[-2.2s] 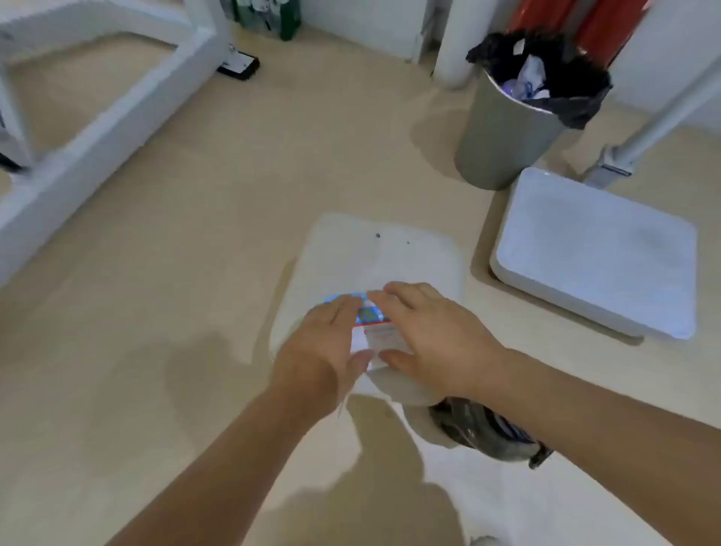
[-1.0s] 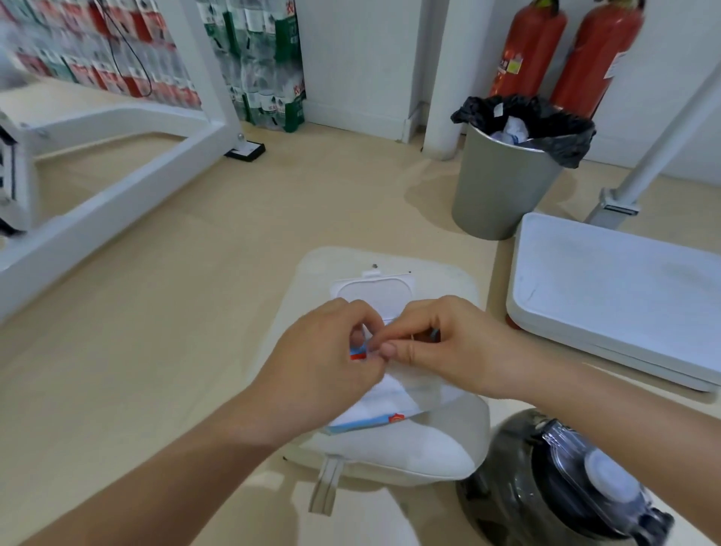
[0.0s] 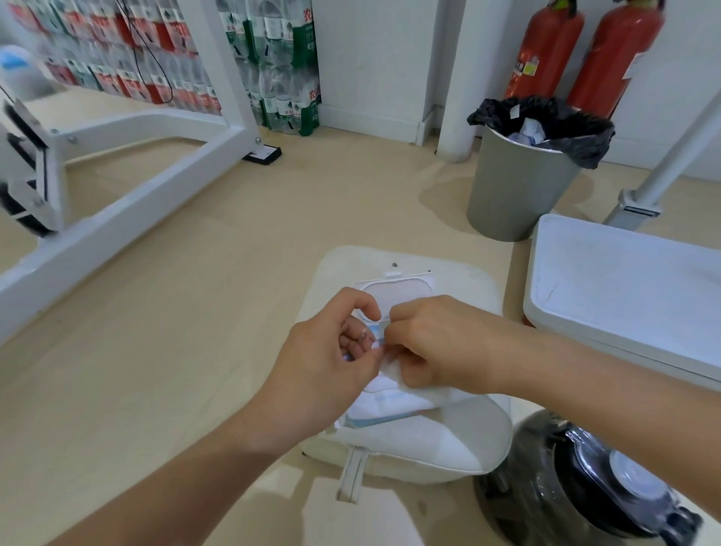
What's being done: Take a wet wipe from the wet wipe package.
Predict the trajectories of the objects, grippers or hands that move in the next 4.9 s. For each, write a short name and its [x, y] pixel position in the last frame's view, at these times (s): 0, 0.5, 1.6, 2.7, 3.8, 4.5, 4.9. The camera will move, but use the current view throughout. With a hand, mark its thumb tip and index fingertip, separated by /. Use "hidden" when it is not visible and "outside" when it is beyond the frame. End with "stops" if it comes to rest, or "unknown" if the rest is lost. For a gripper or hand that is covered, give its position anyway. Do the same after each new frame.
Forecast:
blue and white wet wipe package: [392, 376] [413, 374] [416, 384] [434, 389] [448, 393] stops
white wet wipe: hidden hidden [400, 330] [409, 313] [432, 342] [425, 319] [436, 300]
left hand: [376, 348]/[383, 326] [403, 345]/[399, 351] [401, 305]/[406, 335] [412, 324]/[408, 333] [439, 373]/[423, 322] [400, 305]/[382, 334] [408, 286]/[388, 327]
right hand: [404, 357]/[402, 355] [415, 322]/[416, 331] [419, 333]/[410, 334] [430, 347]/[438, 335] [429, 311]/[428, 327] [463, 289]/[467, 313] [474, 279]/[459, 287]

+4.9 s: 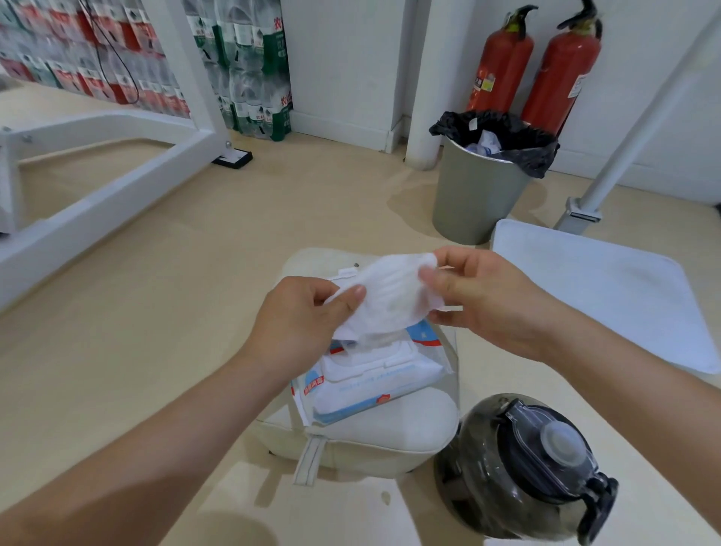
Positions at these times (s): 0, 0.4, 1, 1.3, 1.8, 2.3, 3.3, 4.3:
blue and white wet wipe package: [372, 371] [372, 371] [372, 371] [372, 371] [380, 377] [348, 374] [375, 361] [382, 355]
white wet wipe: [386, 295] [408, 275] [382, 282] [354, 291] [291, 439] [287, 430] [278, 439] [240, 88]
left hand: [362, 282]/[344, 322] [414, 294]/[402, 279] [319, 241]/[340, 243] [286, 207]/[300, 235] [382, 332]/[346, 326] [352, 320]/[350, 343] [364, 350]/[366, 356] outside
right hand: [418, 274]/[408, 283] [402, 249]/[397, 283] [416, 279]/[412, 281] [460, 259]/[453, 260] [393, 320]/[388, 315] [363, 348]/[346, 361] [374, 295]/[361, 270] [279, 108]/[275, 56]

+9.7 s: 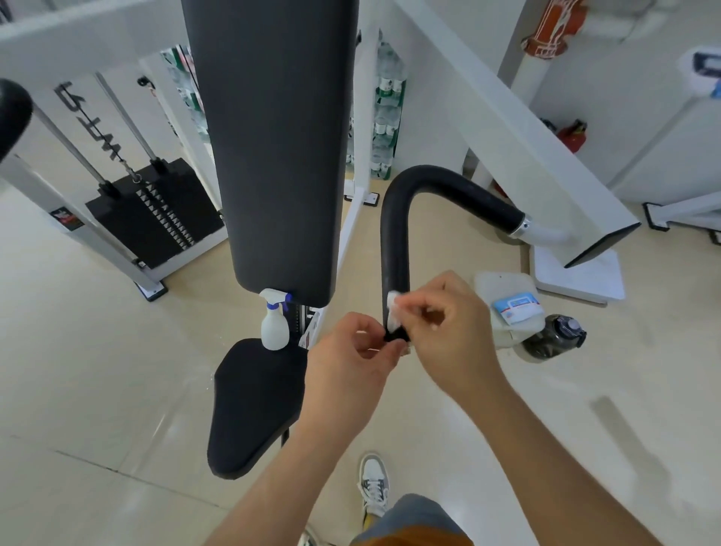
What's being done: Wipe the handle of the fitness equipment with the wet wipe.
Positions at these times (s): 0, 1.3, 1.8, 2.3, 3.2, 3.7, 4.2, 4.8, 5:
white wet wipe: [393, 308] [391, 299] [391, 267] [379, 282] [397, 252] [377, 270] [374, 244] [395, 236] [394, 232]
left hand: [403, 341]/[387, 342] [395, 339]/[391, 337] [393, 340]/[391, 339] [399, 340]/[393, 329] [412, 323]/[402, 286] [407, 330]/[405, 298] [397, 322]/[400, 299] [418, 233]/[403, 222] [405, 234]/[400, 216]
right hand: [394, 301]/[393, 304] [418, 293]/[421, 285] [406, 269]/[400, 264] [394, 273]/[393, 282] [406, 246]/[401, 246] [384, 266]/[383, 270] [375, 228]/[376, 227] [410, 253]/[398, 217] [406, 254]/[407, 216]

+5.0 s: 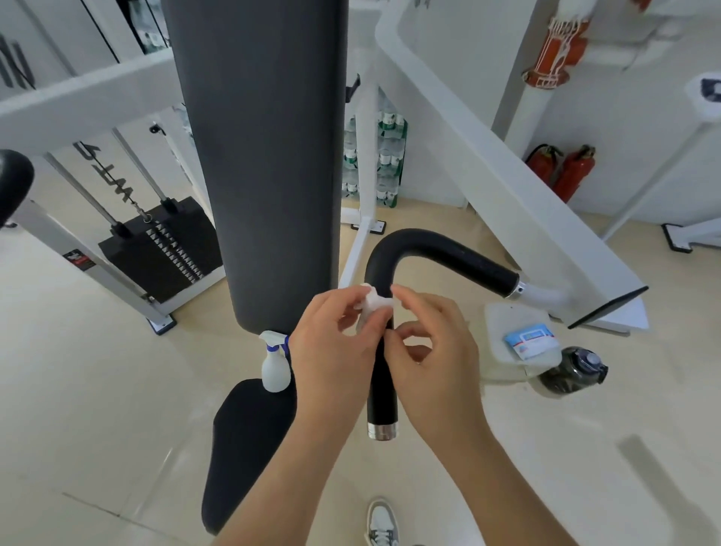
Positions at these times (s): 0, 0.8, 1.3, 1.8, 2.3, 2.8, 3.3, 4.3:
white wet wipe: [374, 304] [374, 268] [417, 234] [400, 231] [382, 286] [382, 280] [393, 245] [416, 227]
left hand: [386, 306]/[379, 290] [385, 288]/[385, 276] [416, 229]/[409, 248] [407, 250]/[412, 244] [372, 296]/[384, 287] [378, 327]/[399, 287] [384, 328]/[387, 266] [393, 284]/[395, 243]
right hand: [388, 327]/[387, 287] [382, 330]/[386, 314] [384, 331]/[386, 316] [387, 331]/[400, 320] [390, 296]/[390, 275] [383, 293]/[380, 291] [407, 252]/[400, 248] [420, 251]/[416, 252]

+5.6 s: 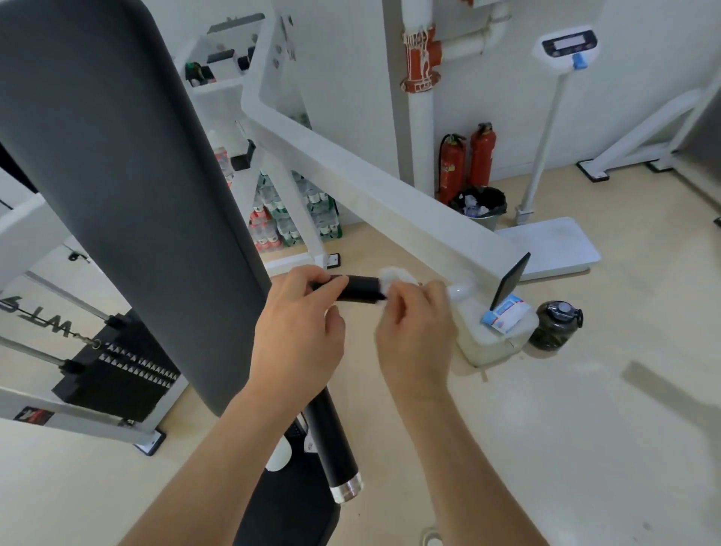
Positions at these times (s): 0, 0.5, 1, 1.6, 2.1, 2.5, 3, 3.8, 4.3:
white wet wipe: [397, 280] [410, 278] [413, 282] [407, 275] [405, 275] [404, 274] [416, 306] [441, 373] outside
left hand: [325, 311]/[343, 281] [369, 313]/[385, 287] [363, 303]/[382, 287] [440, 311]/[431, 286] [418, 296]/[409, 289] [407, 311]/[413, 291] [399, 303]/[410, 288] [447, 369]/[454, 362] outside
right hand: [395, 293]/[385, 295] [423, 282]/[415, 282] [431, 293]/[428, 313] [436, 318]/[429, 279] [466, 352]/[446, 332] [426, 313]/[416, 308] [405, 317]/[427, 318] [442, 368]/[436, 352] outside

